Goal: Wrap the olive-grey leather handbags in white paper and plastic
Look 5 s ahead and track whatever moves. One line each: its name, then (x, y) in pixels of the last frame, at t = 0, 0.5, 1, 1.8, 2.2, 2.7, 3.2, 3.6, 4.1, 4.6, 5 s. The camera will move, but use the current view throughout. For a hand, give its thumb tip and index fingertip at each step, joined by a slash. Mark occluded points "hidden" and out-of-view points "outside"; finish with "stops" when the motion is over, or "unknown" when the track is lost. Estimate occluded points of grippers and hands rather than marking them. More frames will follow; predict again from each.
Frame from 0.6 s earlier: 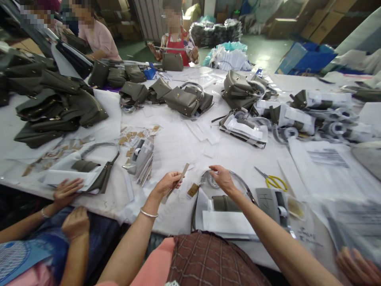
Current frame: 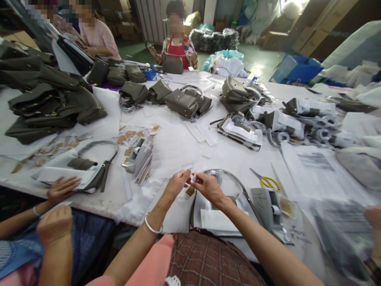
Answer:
brown-backed paper strip: (191, 177) (192, 183) (191, 181) (224, 181) (216, 181) (214, 182) (217, 185) (216, 182) (217, 181) (214, 168) (214, 170)
left hand: (191, 170)/(191, 180) (192, 175)/(194, 182) (191, 177)/(193, 181) (208, 174)/(209, 166) (209, 173)/(212, 171) (206, 175)/(210, 171) (212, 174)/(214, 171) (212, 174)/(216, 171) (216, 167)/(212, 173) (216, 168)/(213, 173) (216, 171)/(212, 174)
right hand: (193, 183)/(194, 186) (194, 187)/(190, 186) (193, 186)/(188, 182) (234, 179)/(233, 181) (221, 186)/(221, 187) (220, 185)/(219, 187) (220, 179)/(217, 179) (221, 174)/(216, 176) (219, 176)/(214, 169) (217, 174)/(214, 175) (215, 174)/(218, 175)

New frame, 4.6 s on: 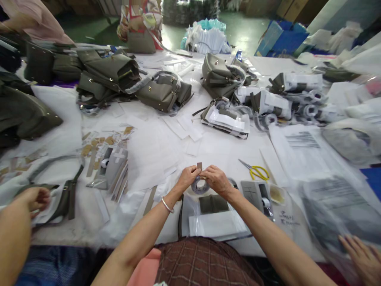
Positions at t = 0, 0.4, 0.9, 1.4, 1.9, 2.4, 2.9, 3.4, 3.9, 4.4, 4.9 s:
brown-backed paper strip: (199, 168) (200, 170) (203, 175) (203, 175) (202, 174) (201, 176) (200, 179) (197, 182) (197, 176) stops
left hand: (201, 170)/(198, 175) (200, 175)/(197, 177) (201, 184)/(199, 179) (203, 187)/(199, 183) (201, 187)/(199, 181) (198, 189)/(198, 181) (197, 185)/(196, 177) (194, 181)/(195, 179) (195, 180)/(195, 174) (193, 183)/(196, 177) (191, 178)/(193, 174)
right hand: (202, 176)/(199, 178) (201, 177)/(204, 177) (200, 184)/(206, 182) (202, 185)/(206, 182) (199, 183)/(206, 182) (199, 185)/(202, 183) (199, 179)/(198, 181) (199, 194)/(195, 182) (197, 181)/(196, 176) (195, 182)/(197, 175) (201, 183)/(200, 176)

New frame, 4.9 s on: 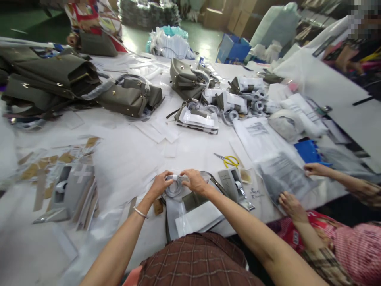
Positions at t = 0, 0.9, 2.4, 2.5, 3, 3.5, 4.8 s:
olive handbag wrapped in white paper, with coiled strap: (195, 207) (197, 207) (196, 210) (196, 211) (196, 209) (195, 209) (205, 179)
left hand: (172, 180)/(174, 176) (174, 177)/(170, 172) (174, 177)/(171, 171) (174, 177)/(171, 171) (173, 179)/(172, 172) (177, 180)/(174, 169) (182, 144)/(184, 139)
right hand: (183, 183)/(181, 176) (251, 203)/(250, 204) (175, 176)/(181, 175) (175, 176)/(180, 176) (176, 176)/(182, 179) (179, 174)/(178, 173) (224, 180)/(223, 179)

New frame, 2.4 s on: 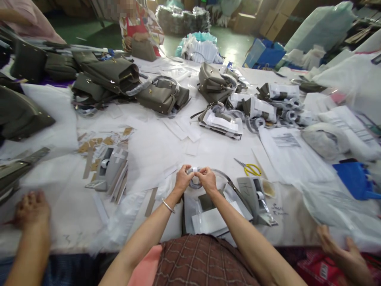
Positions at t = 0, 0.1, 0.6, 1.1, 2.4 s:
olive handbag wrapped in white paper, with coiled strap: (213, 210) (212, 210) (212, 209) (211, 209) (225, 181)
left hand: (193, 173)/(190, 167) (193, 174)/(191, 167) (192, 176)/(191, 168) (195, 177)/(194, 166) (207, 143)/(208, 139)
right hand: (195, 172)/(200, 173) (194, 173)/(199, 173) (195, 173)/(200, 177) (198, 172)/(196, 171) (244, 186)/(242, 185)

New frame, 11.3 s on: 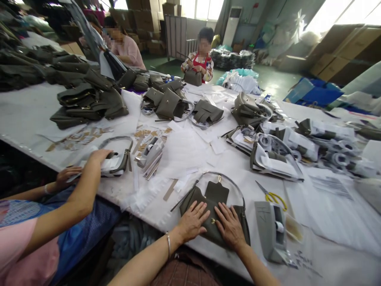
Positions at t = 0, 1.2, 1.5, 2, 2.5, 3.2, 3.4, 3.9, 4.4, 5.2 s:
olive leather handbag with gold clasp: (214, 216) (211, 214) (211, 211) (213, 210) (213, 212) (215, 214) (216, 214) (216, 215) (223, 219) (219, 193)
white wrapping paper sheet: hidden hidden hidden (182, 150) (184, 153) (187, 150) (188, 155) (196, 162) (208, 208) (215, 204)
left hand: (207, 232)/(210, 213) (207, 236)/(211, 233) (209, 235)/(207, 233) (187, 170)/(179, 158) (177, 168)/(180, 163) (180, 172)/(186, 163) (175, 171)/(178, 164) (193, 186)/(202, 177) (214, 250)/(218, 231) unknown
right hand: (218, 221)/(215, 208) (214, 217)/(211, 204) (209, 216)/(205, 204) (208, 213)/(205, 203) (208, 213)/(204, 203) (208, 212)/(205, 202) (208, 212)/(205, 202) (209, 211)/(209, 206) (225, 203)/(221, 203) (237, 224)/(239, 226)

